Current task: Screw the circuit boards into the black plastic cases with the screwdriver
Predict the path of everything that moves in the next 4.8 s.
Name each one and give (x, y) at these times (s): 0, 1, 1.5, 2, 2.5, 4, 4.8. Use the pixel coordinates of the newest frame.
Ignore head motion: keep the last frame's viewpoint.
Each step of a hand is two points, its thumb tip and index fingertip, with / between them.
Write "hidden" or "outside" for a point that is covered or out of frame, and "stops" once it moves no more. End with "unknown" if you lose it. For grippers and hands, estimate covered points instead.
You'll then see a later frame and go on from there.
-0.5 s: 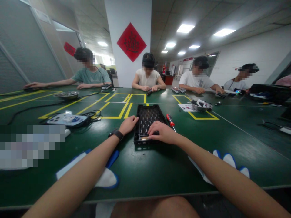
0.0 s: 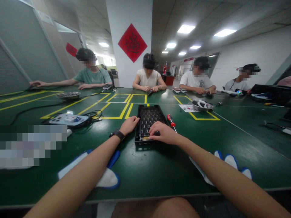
right hand: (150, 139)/(150, 138) (150, 139)/(150, 138) (150, 139)/(150, 138) (150, 139)/(150, 138) (150, 139)/(150, 138) (150, 139)/(149, 138) (166, 110)/(160, 113)

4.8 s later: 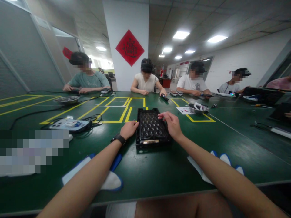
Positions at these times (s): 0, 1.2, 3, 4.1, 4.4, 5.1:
red and black screwdriver: (171, 125) (171, 125) (172, 112) (165, 103) (156, 109) (155, 113)
left hand: (140, 122)/(136, 129) (140, 122)/(136, 130) (140, 123)/(136, 130) (139, 120)/(137, 127) (142, 117)/(141, 123) (147, 132)/(148, 134)
right hand: (165, 114)/(160, 117) (145, 140)/(144, 139) (171, 106)/(170, 112) (165, 100)/(162, 102) (153, 109)/(152, 110) (155, 118)/(150, 115)

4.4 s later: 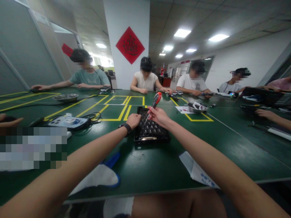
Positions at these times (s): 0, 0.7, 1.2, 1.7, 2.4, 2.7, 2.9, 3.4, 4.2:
red and black screwdriver: (153, 107) (152, 111) (151, 113) (153, 113) (152, 112) (155, 114) (158, 114) (159, 113) (154, 112)
left hand: (140, 115)/(139, 121) (145, 130)/(145, 132) (146, 133)/(146, 133) (147, 132)/(145, 131) (146, 133)/(145, 132) (146, 131)/(148, 131) (144, 129)/(148, 126) (145, 130)/(146, 129) (146, 131)/(145, 131)
right hand: (151, 107)/(150, 108) (152, 116)/(147, 113) (149, 121)/(145, 118) (149, 121)/(147, 119) (147, 122)/(146, 120) (149, 119)/(147, 116) (151, 118)/(151, 111) (154, 117)/(154, 109) (153, 118)/(151, 113)

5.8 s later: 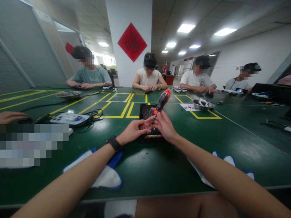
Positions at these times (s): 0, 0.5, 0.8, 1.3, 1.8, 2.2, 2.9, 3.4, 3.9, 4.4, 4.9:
red and black screwdriver: (159, 108) (158, 109) (159, 109) (159, 109) (159, 108) (160, 109) (160, 109) (171, 109) (172, 110) (169, 110) (168, 110)
left hand: (151, 131)/(151, 127) (151, 131)/(149, 128) (149, 130)/(150, 129) (152, 132)/(150, 130) (151, 131)/(150, 129) (150, 130)/(150, 130) (151, 128)/(150, 128) (141, 120)/(142, 116) (141, 117)/(139, 115) (148, 121)/(148, 121) (151, 122)/(148, 123)
right hand: (159, 113)/(153, 109) (159, 113)/(152, 111) (159, 113)/(152, 110) (160, 113)/(152, 110) (159, 113)/(153, 111) (160, 113)/(153, 110) (160, 112)/(154, 110) (168, 108)/(166, 109) (168, 110)/(168, 111) (168, 108)/(167, 110) (167, 108)/(166, 110)

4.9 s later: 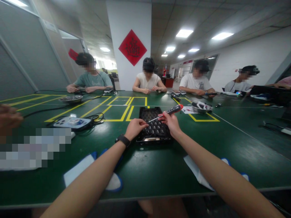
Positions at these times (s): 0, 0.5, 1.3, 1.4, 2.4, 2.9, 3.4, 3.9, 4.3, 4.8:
red and black screwdriver: (165, 114) (166, 114) (166, 114) (166, 114) (170, 112) (169, 115) (168, 115) (168, 115) (169, 114) (161, 109)
right hand: (165, 112)/(163, 113) (166, 112)/(164, 113) (165, 112)/(163, 112) (165, 112)/(164, 113) (169, 110)/(165, 113) (168, 111)/(164, 116) (167, 111)/(163, 116) (167, 111)/(163, 116) (169, 111)/(164, 115) (162, 113)/(157, 111)

